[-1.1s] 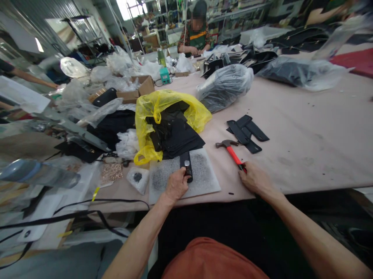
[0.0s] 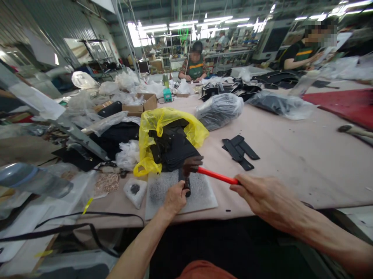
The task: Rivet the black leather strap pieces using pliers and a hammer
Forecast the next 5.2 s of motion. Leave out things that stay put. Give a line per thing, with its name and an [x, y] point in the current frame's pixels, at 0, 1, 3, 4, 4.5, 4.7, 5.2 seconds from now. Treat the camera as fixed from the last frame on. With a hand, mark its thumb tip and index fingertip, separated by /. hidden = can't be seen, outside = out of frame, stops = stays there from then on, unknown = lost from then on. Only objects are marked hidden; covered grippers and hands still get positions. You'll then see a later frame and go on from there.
claw hammer with red and black handle: [226, 179] [236, 185] stops
metal plier-like riveting tool: [186, 183] hidden [173, 177] stops
black leather strap piece: [185, 181] [185, 181] [185, 181] [199, 180] [234, 149] stops
right hand: [232, 185]/[242, 191] [210, 187]/[207, 177] unknown

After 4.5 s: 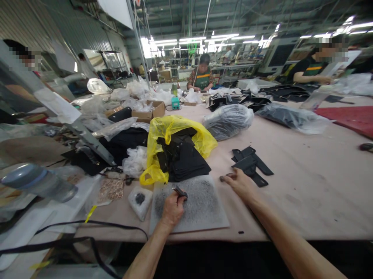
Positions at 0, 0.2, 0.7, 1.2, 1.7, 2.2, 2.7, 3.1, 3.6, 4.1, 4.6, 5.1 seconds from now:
metal plier-like riveting tool: [181, 192] [180, 191] [181, 192] [181, 192] [181, 192] [181, 190] [181, 190] [179, 191] [186, 181] [179, 177] [186, 179] [189, 178]
black leather strap piece: hidden hidden hidden hidden [190, 175] [190, 172] [206, 211] [199, 203] [203, 207] [200, 207] stops
black leather strap piece: hidden hidden hidden [182, 156] [182, 170] [181, 170] [189, 165] stops
left hand: [181, 197]/[185, 193] [181, 197]/[185, 194] [181, 197]/[185, 193] [181, 197]/[185, 193] [181, 196]/[186, 193] [182, 196]/[185, 192] [182, 195]/[185, 193] [183, 196]/[186, 193] [192, 188]/[194, 186] [187, 182]/[189, 181] [192, 185]/[195, 183] [194, 184]/[197, 182]
right hand: [223, 175]/[230, 169] [192, 180]/[192, 163] [192, 170]/[183, 164] [185, 160]/[184, 163] [189, 174]/[193, 171] [188, 172]/[188, 169] [214, 192]/[209, 199] [194, 216]/[191, 200] [201, 239]/[196, 208] [206, 235]/[192, 208] [201, 237]/[198, 202] [201, 235]/[196, 204]

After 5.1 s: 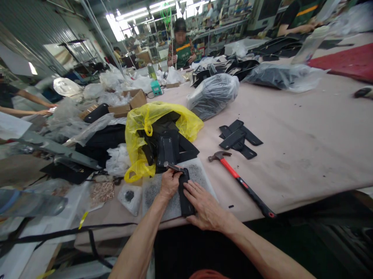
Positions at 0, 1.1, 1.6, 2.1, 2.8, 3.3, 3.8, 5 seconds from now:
claw hammer with red and black handle: [240, 179] [240, 179] [240, 179] [237, 177] [226, 138] [215, 159] [225, 154] [233, 173]
metal plier-like riveting tool: [173, 167] [178, 166] [180, 164] [183, 164] [184, 162] [184, 164] [181, 163] [172, 168]
right hand: [190, 219]/[183, 191] [188, 218]/[183, 190] [190, 220]/[183, 191] [238, 183]/[241, 182] [227, 154]/[235, 162] [221, 162]/[234, 168] [229, 163]/[235, 169] [188, 181]/[186, 176]

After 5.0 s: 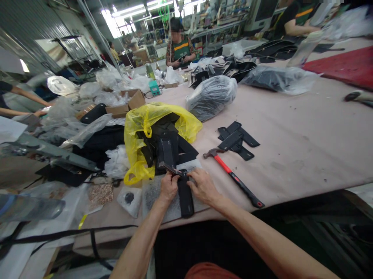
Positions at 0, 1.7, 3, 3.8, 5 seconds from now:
metal plier-like riveting tool: [171, 170] [171, 170] [171, 181] [175, 184] [186, 181]
black leather strap piece: [185, 194] [185, 194] [183, 177] stops
left hand: [176, 176]/[179, 173] [176, 176]/[179, 173] [179, 187]/[183, 185] [182, 189]/[185, 186] [185, 190]/[187, 188]
right hand: [188, 183]/[186, 178] [277, 239]/[269, 232] [188, 196]/[187, 176] [188, 194]/[187, 177] [228, 182]/[230, 187]

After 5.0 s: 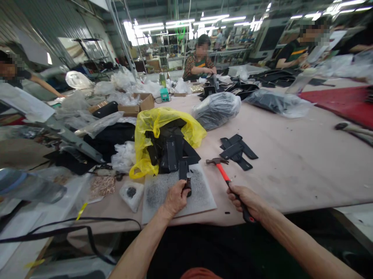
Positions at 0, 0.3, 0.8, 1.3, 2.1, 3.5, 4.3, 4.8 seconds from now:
claw hammer with red and black handle: [229, 184] [248, 157] [228, 189] [234, 183] [231, 181] stops
metal plier-like riveting tool: [188, 181] [189, 181] [189, 183] [188, 182] [185, 182] [162, 173] [165, 173] [165, 173]
black leather strap piece: [185, 177] [185, 177] [185, 177] [185, 177] [186, 175] [183, 180] [226, 142] [226, 142]
black leather strap piece: hidden hidden hidden hidden hidden hidden [178, 148] [186, 151]
left hand: [187, 190]/[189, 188] [187, 190]/[189, 188] [187, 190]/[189, 188] [187, 189]/[189, 188] [185, 187]/[188, 184] [170, 178]/[170, 178] stops
right hand: [229, 185]/[229, 191] [246, 181]/[250, 188] [244, 196]/[255, 202] [245, 196]/[259, 203] [190, 192]/[187, 182] [186, 170]/[188, 161] [168, 161]/[176, 154] [185, 152]/[186, 152]

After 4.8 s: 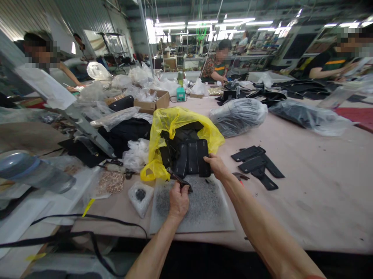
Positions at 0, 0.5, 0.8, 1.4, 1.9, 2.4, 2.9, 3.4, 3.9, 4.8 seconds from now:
metal plier-like riveting tool: [179, 179] [179, 180] [179, 178] [182, 166] [181, 168] [178, 178] [184, 184] [185, 183] [185, 181] [193, 180]
black leather strap piece: [203, 158] [205, 164] [209, 168] [205, 164] [209, 203] [196, 212] stops
black leather strap piece: [193, 157] [194, 163] [197, 167] [195, 163] stops
left hand: [186, 186]/[186, 185] [185, 186]/[186, 184] [186, 186]/[187, 185] [192, 172]/[192, 171] [191, 173]/[191, 172] [186, 185]/[189, 184] [192, 189]/[194, 187] stops
right hand: [203, 159]/[203, 159] [205, 167]/[203, 166] [208, 169]/[205, 167] [207, 163]/[205, 160] [211, 198]/[209, 184] [198, 207]/[200, 194] [195, 210]/[200, 193] [196, 210]/[201, 193] [196, 210]/[201, 194] [232, 202]/[232, 194]

